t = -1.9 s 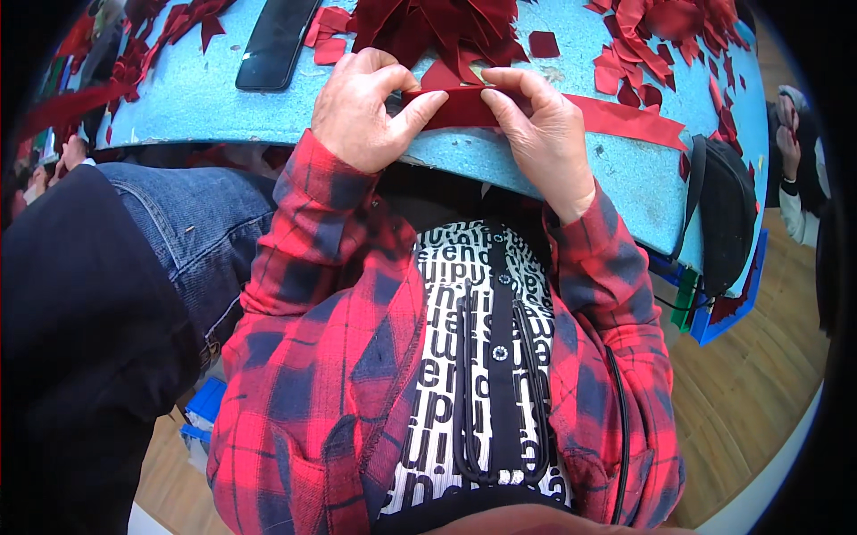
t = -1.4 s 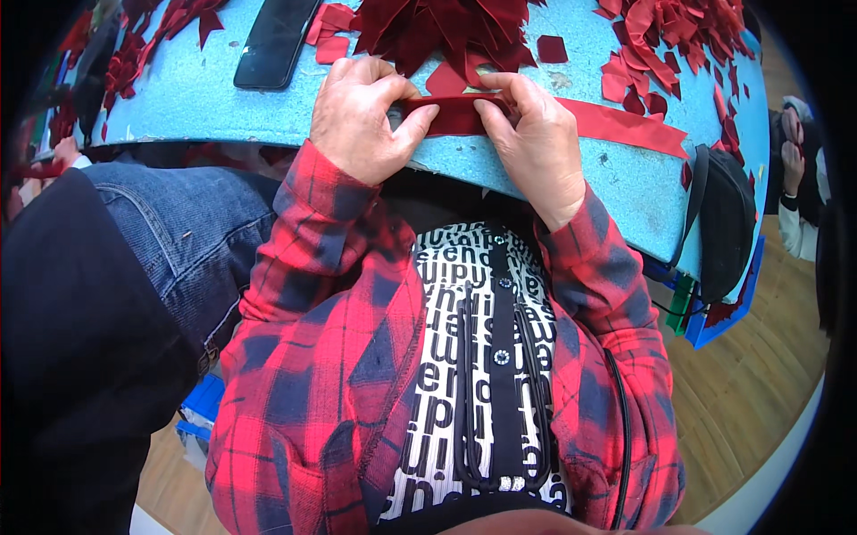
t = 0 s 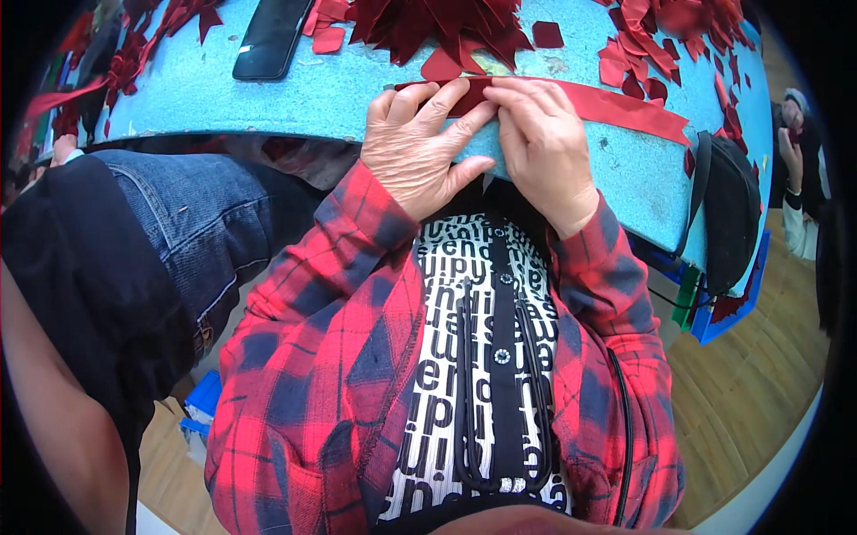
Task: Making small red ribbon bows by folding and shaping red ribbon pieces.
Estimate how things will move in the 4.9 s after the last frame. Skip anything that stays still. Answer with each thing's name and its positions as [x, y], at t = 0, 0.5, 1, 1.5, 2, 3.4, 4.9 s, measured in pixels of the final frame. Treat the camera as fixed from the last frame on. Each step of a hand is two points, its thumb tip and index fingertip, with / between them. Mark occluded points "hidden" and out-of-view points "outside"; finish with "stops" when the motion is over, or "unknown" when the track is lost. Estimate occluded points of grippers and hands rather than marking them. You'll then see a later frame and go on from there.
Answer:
long red velvet ribbon: [569, 100] [559, 96] [561, 92] [559, 90] [555, 88] [561, 89] [583, 100]
left hand: [483, 155]/[484, 107] [410, 123]/[411, 96] [418, 109]/[439, 94] [404, 106]/[424, 91] [393, 112]/[414, 92] [455, 149]/[440, 83] [443, 98]/[400, 100]
right hand: [508, 110]/[498, 91] [505, 121]/[492, 100] [504, 122]/[490, 99] [489, 125]/[485, 96] [473, 141]/[478, 92] [491, 119]/[500, 82] [445, 90]/[435, 58]

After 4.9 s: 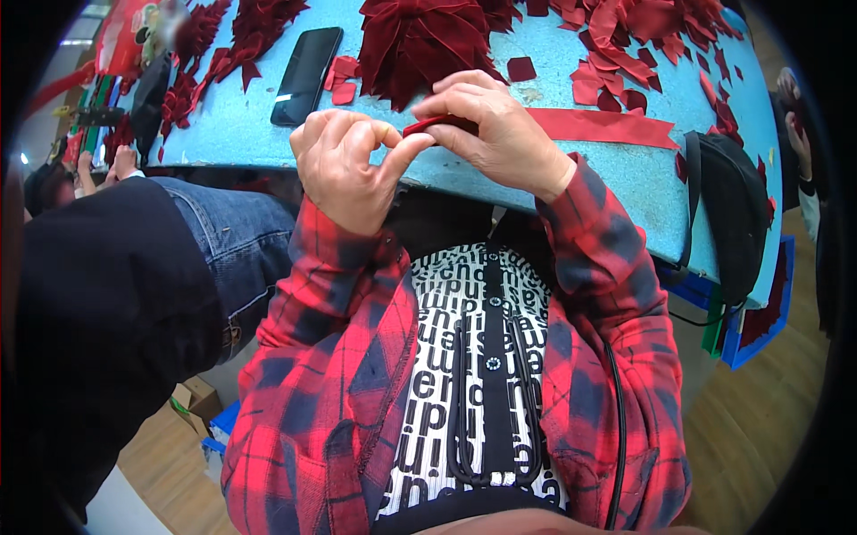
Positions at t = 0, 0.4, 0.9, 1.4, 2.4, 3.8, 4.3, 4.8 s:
long red velvet ribbon: [549, 124] [585, 124] [637, 141] [667, 195] [596, 275] [643, 309] [640, 369] [686, 411]
white paper tissue: hidden hidden hidden hidden [591, 362] [636, 378] [657, 398] [646, 486]
left hand: [428, 140]/[392, 145] [462, 137]/[456, 118] [601, 179]/[612, 171] [627, 274]/[642, 278] [567, 371]/[568, 349] [643, 378]/[638, 371] [680, 361]/[669, 367] [683, 417]/[683, 408]
right hand: [430, 134]/[420, 108] [481, 138]/[483, 125] [685, 215]/[696, 199] [716, 458]/[719, 436] [594, 378]/[595, 374] [623, 393]/[634, 396] [643, 437]/[645, 430] [617, 496]/[619, 491]

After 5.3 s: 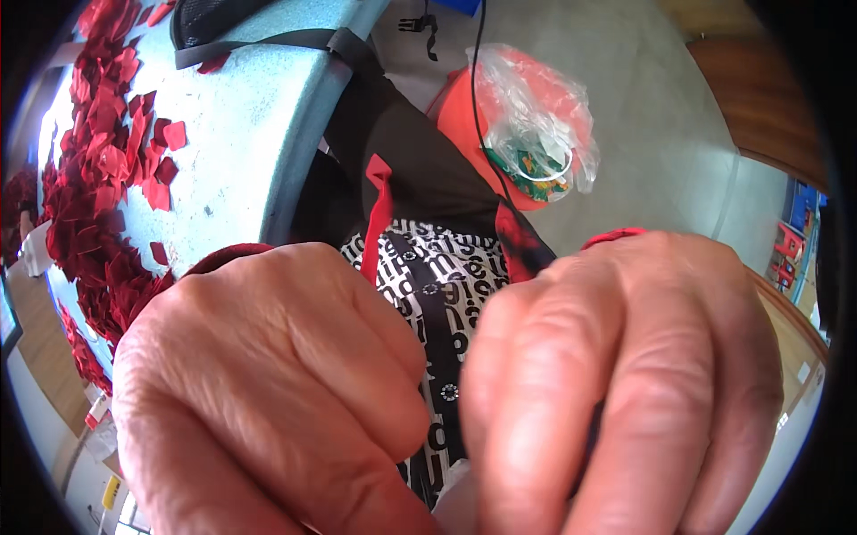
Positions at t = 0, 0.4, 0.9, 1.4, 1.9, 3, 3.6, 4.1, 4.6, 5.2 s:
long red velvet ribbon: [378, 227] [414, 252] [347, 242] [356, 238] [353, 239] [353, 231] [345, 155] [336, 227] [330, 233] [331, 232]
white paper tissue: [458, 498] hidden hidden hidden hidden [514, 491] [434, 123] [401, 113] hidden hidden
left hand: [351, 338]/[373, 266] [312, 433]/[311, 401] [215, 418]/[203, 393] [191, 400]/[218, 339] [202, 323]/[192, 256] [266, 265]/[269, 224] [425, 162]/[411, 110] [354, 126]/[385, 95] [302, 120]/[348, 101] [312, 122]/[352, 106]
right hand: [598, 462]/[582, 468] [560, 469]/[547, 475] [551, 489]/[534, 496] [558, 496]/[541, 505] [550, 495]/[532, 505] [577, 450]/[561, 454] [446, 135]/[421, 91] [419, 140]/[396, 104] unknown

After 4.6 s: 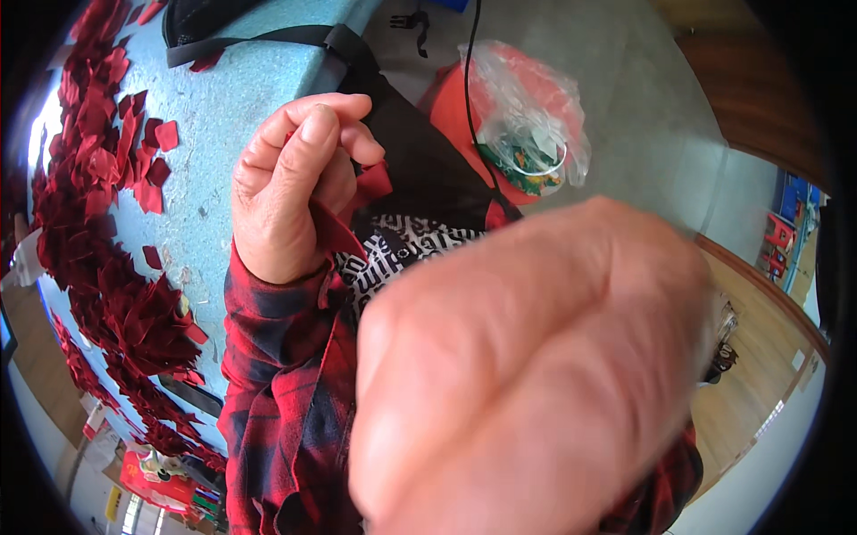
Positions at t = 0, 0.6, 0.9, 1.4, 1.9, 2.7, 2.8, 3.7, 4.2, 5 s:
long red velvet ribbon: [335, 230] [334, 229] [341, 228] [365, 207] [391, 166] [340, 232] [341, 234] [339, 238] [339, 231] [337, 229]
white paper tissue: hidden hidden hidden hidden hidden hidden hidden [548, 454] [543, 126] [572, 114]
left hand: [305, 116]/[351, 97] [314, 118]/[355, 102] [300, 125]/[342, 107] [292, 124]/[325, 112] [293, 129]/[320, 120] [298, 138]/[329, 126] [304, 143]/[338, 133] [304, 130]/[339, 118] [300, 135]/[338, 118] [290, 135]/[332, 114]

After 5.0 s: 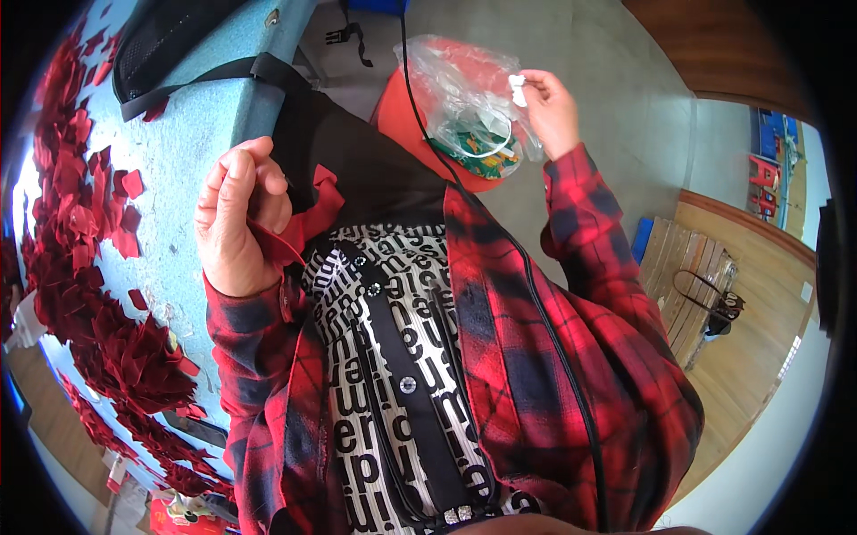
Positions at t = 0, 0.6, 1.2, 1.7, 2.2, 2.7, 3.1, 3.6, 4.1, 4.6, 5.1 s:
long red velvet ribbon: [284, 242] [286, 248] [263, 240] [209, 296] [192, 344] [152, 330] [139, 311] [177, 291] [193, 285] [193, 325] [199, 332]
white paper tissue: [517, 90] [478, 113] hidden hidden hidden hidden hidden hidden hidden hidden hidden
left hand: [228, 164]/[261, 138] [230, 168]/[260, 145] [173, 172]/[196, 148] [106, 283]/[118, 242] [122, 351]/[123, 323] [120, 379]/[122, 337] [142, 354]/[135, 330] [193, 356]/[184, 351] [217, 364]/[201, 368] [221, 375]/[206, 384] [223, 375]/[207, 383]
right hand: [521, 83]/[517, 76] [474, 106]/[474, 102] [527, 64]/[523, 40] [237, 326]/[187, 243] [188, 359]/[175, 306] [162, 345]/[171, 336] [146, 326]/[159, 316] [185, 296]/[193, 278] [150, 140]/[141, 133] [202, 329]/[186, 318] [206, 335]/[199, 324]

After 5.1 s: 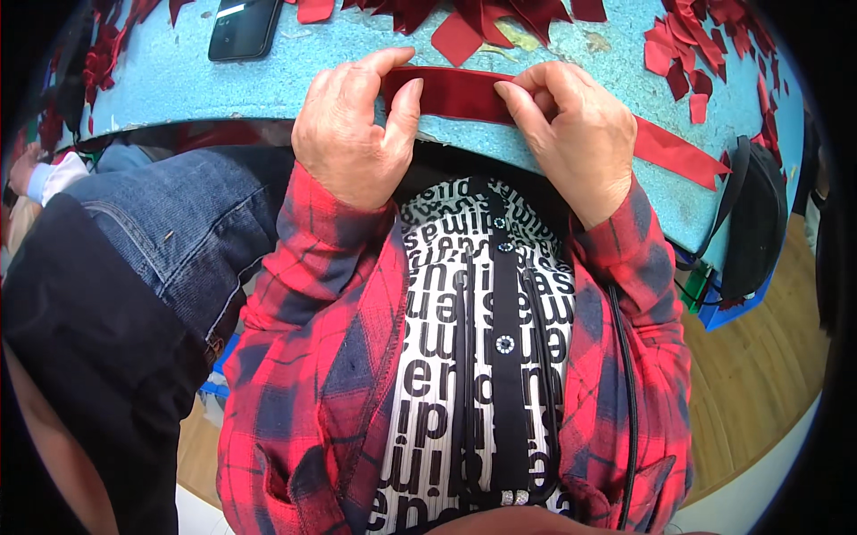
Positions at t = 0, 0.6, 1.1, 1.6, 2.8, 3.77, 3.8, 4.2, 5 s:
long red velvet ribbon: [529, 99] [531, 98] [532, 93] [538, 95] [572, 109] [615, 125] [615, 125] [612, 130] [619, 134]
left hand: [415, 87]/[409, 56] [412, 87]/[419, 64] [378, 107]/[410, 78] [482, 165]/[498, 94] [435, 90]/[387, 91] [451, 104]/[413, 100] [452, 105]/[414, 100] [447, 115]/[417, 105] [448, 120]/[433, 88]
right hand: [504, 91]/[531, 94] [513, 81]/[538, 91] [515, 83]/[529, 70] [524, 82]/[529, 60] [526, 118]/[507, 76] [484, 81]/[471, 67] [480, 84]/[470, 70] [453, 116]/[476, 90] [455, 113]/[458, 98]

